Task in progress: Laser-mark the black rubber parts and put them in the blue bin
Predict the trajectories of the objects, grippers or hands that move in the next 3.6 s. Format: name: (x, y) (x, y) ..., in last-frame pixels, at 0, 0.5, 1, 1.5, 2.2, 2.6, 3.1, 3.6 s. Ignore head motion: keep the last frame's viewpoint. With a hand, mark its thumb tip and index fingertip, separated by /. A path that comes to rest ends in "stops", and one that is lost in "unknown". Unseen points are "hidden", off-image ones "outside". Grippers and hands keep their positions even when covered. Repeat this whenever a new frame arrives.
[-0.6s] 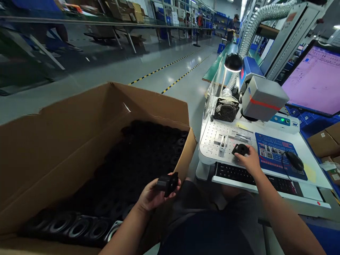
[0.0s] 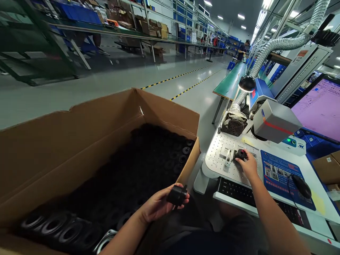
right hand: (237, 158)/(243, 149) (237, 159)/(245, 153) (237, 159)/(243, 154) (237, 160)/(244, 154) (241, 162)/(247, 156) (247, 198)/(242, 190) (250, 197)/(246, 188) (246, 201)/(243, 192)

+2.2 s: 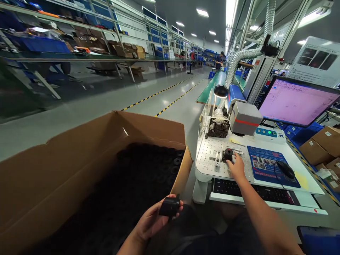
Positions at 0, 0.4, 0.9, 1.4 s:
right hand: (229, 161)/(234, 154) (239, 191)/(235, 185) (241, 190)/(237, 183) (239, 194)/(235, 187)

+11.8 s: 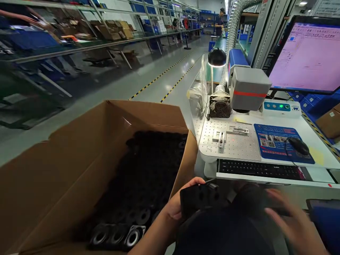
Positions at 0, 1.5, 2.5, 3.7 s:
black rubber part: (210, 195) (232, 137) (231, 136) (232, 134)
black rubber part: (191, 200) (178, 183) (177, 183) (180, 181)
left hand: (201, 198)/(203, 185) (181, 184)/(188, 177) (178, 183)/(187, 176) (182, 185)/(189, 174)
right hand: (261, 214)/(259, 194) (234, 138)/(237, 131) (230, 139)/(236, 132) (243, 175)/(240, 164)

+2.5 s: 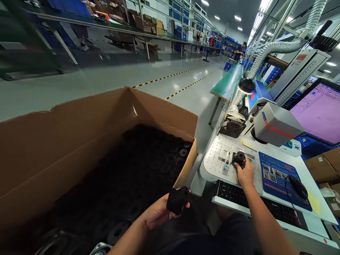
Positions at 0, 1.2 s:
right hand: (237, 162)/(244, 156) (246, 206)/(244, 193)

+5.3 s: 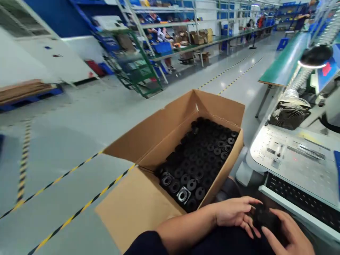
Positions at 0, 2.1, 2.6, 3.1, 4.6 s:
black rubber part: (264, 220) (295, 148) stops
black rubber part: hidden hidden hidden (206, 163) (251, 200)
left hand: (252, 214)/(262, 208) (184, 153)/(181, 150) unknown

